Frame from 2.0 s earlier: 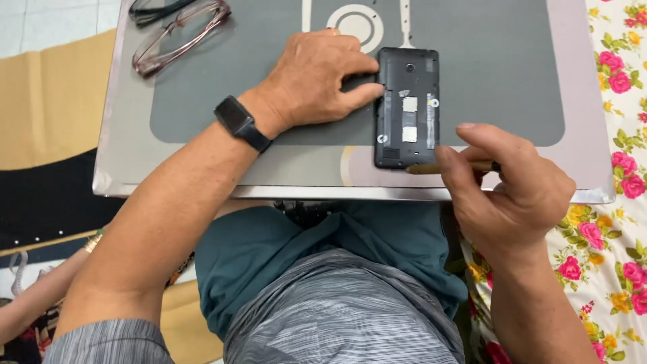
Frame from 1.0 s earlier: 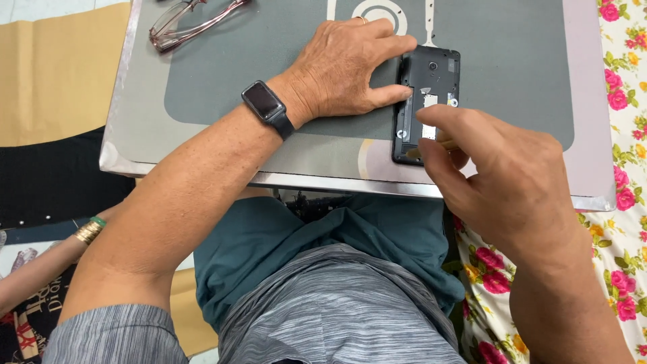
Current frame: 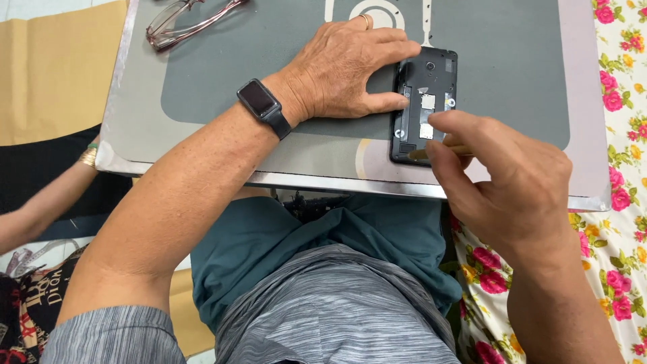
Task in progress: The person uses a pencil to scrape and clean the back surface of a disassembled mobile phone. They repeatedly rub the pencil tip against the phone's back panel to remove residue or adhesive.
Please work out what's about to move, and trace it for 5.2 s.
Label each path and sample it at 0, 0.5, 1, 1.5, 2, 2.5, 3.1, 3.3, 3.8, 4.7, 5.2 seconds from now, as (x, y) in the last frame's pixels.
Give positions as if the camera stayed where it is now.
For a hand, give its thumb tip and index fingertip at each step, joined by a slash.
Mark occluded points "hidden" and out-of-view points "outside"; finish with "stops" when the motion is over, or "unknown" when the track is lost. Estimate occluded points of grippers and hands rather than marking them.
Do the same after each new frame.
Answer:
thin gold-brown pencil-like tool: (455, 151) (444, 147) (425, 137) (427, 136) (430, 136) (432, 135) (433, 132) (435, 131) (422, 147) (426, 135) (428, 128)
left hand: (404, 101)/(416, 49) (402, 102)/(414, 50) (402, 98)/(412, 54) (406, 98)/(411, 56) (400, 100)/(406, 59) (405, 96)/(401, 64) stops
right hand: (438, 136)/(433, 124) (431, 132)/(423, 127) (411, 114)/(399, 117) (425, 139)/(385, 109) (420, 142)/(385, 126) (401, 120)/(396, 105) (429, 122)/(407, 117) (432, 117)/(401, 106) (430, 156)/(390, 116) (431, 137)/(404, 113) (428, 118)/(400, 106)

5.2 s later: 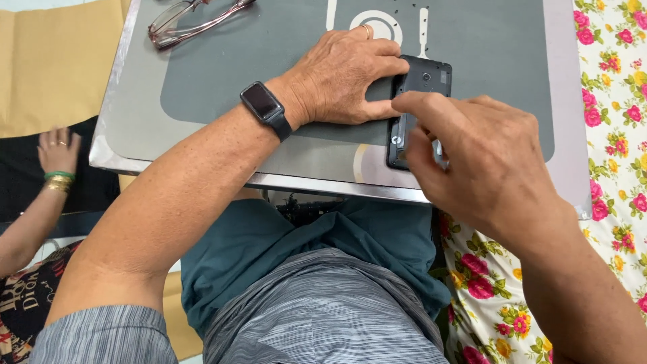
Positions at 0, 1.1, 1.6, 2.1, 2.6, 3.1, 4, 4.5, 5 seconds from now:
thin gold-brown pencil-like tool: (428, 134) (424, 141) (428, 142) (429, 143) (431, 144) (432, 146) (410, 152) (413, 151) (407, 153)
left hand: (404, 104)/(400, 72) (409, 117)/(428, 62) (405, 116)/(422, 74) (409, 116)/(411, 82) (405, 110)/(398, 85) (411, 116)/(390, 88) (412, 119)/(394, 87) (409, 116)/(393, 88) (412, 118)/(390, 90)
right hand: (428, 125)/(402, 112) (416, 147)/(392, 123) (417, 140)/(399, 117) (419, 154)/(367, 125) (423, 139)/(388, 114) (421, 119)/(411, 136) (426, 127)/(407, 119) (436, 123)/(415, 119) (430, 133)/(402, 119)

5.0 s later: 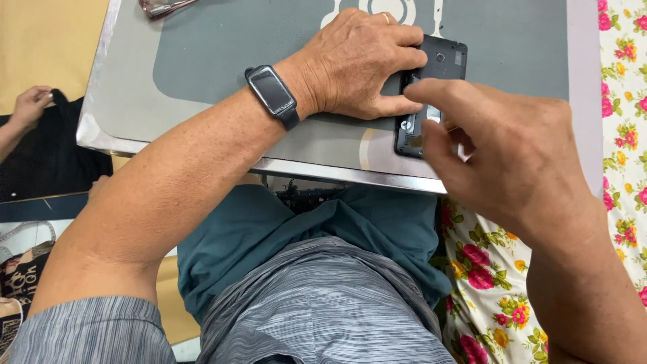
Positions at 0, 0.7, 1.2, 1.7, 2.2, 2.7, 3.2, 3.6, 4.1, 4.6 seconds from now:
thin gold-brown pencil-like tool: (419, 141) (423, 140) (451, 132) (447, 129) (447, 129) (443, 129) (440, 124) (443, 139) (437, 129) hidden
left hand: (423, 103)/(400, 72) (416, 108)/(409, 68) (416, 108)/(413, 65) (417, 100)/(401, 72) (421, 101)/(410, 67) (422, 100)/(410, 68) (418, 101)/(401, 74) (409, 97)/(408, 70) (416, 98)/(399, 74) (400, 95)/(407, 68)
right hand: (444, 119)/(416, 104) (457, 116)/(428, 82) (415, 111)/(446, 132) (435, 120)/(421, 94) (430, 123)/(416, 104) (435, 128)/(407, 102) (412, 133)/(409, 83) (421, 129)/(401, 106) (402, 125)/(409, 94) (430, 128)/(392, 103)

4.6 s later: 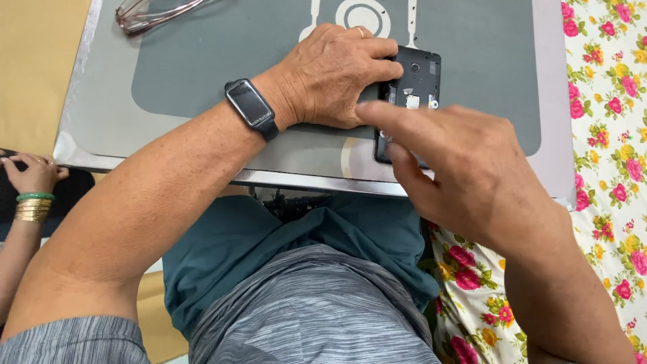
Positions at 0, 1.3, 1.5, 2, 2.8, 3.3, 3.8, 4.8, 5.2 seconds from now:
left hand: (379, 105)/(384, 79) (386, 104)/(379, 83) (389, 106)/(383, 80) (395, 105)/(384, 80) (396, 106)/(383, 80) (394, 105)/(380, 81) (395, 103)/(381, 82) (398, 115)/(385, 79) (396, 116)/(386, 79)
right hand: (405, 138)/(367, 115) (398, 133)/(367, 112) (404, 143)/(363, 116) (400, 129)/(375, 116) (407, 112)/(397, 113) (418, 124)/(390, 107) (410, 137)/(378, 111) (414, 130)/(394, 90) (411, 127)/(410, 80)

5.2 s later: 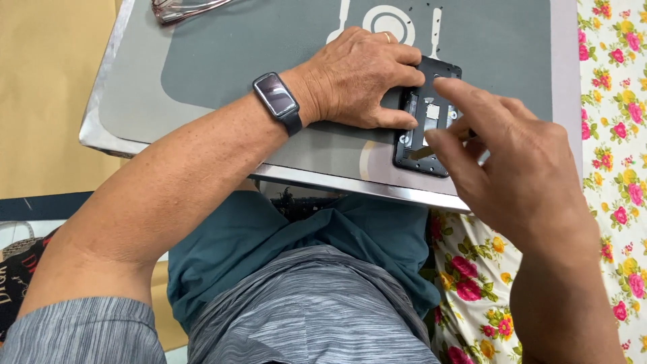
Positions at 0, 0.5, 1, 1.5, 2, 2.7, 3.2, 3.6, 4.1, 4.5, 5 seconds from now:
thin gold-brown pencil-like tool: (445, 142) (417, 156) (447, 147) (420, 156) (418, 157) (441, 150) (419, 155) (429, 151) (421, 153) (446, 147) (416, 155)
right hand: (434, 135)/(437, 89) (446, 130)/(433, 141) (414, 132)/(428, 115) (446, 131)/(431, 125) (440, 132)/(427, 151) (437, 144)/(408, 119) (429, 127)/(421, 119) (442, 121)/(434, 109) (443, 132)/(423, 99) (440, 137)/(414, 111) (431, 122)/(420, 118)

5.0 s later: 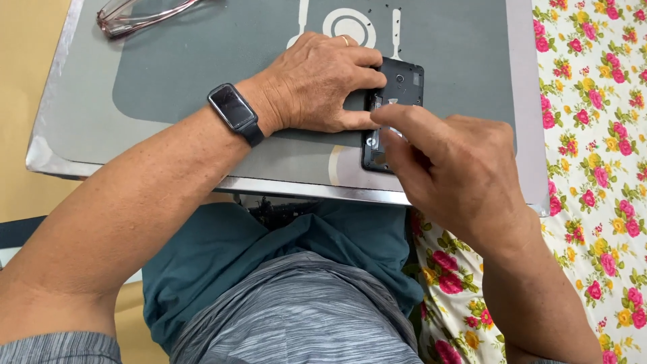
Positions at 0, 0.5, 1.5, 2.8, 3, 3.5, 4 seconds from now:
thin gold-brown pencil-like tool: (381, 159) (390, 156) (408, 149) (406, 148) (403, 149) (399, 152) (394, 152)
right hand: (393, 125)/(382, 121) (393, 127)/(373, 128) (404, 143)/(377, 123) (395, 143)/(368, 116) (389, 146)/(366, 119) (388, 145)/(356, 126) (378, 142)/(352, 122)

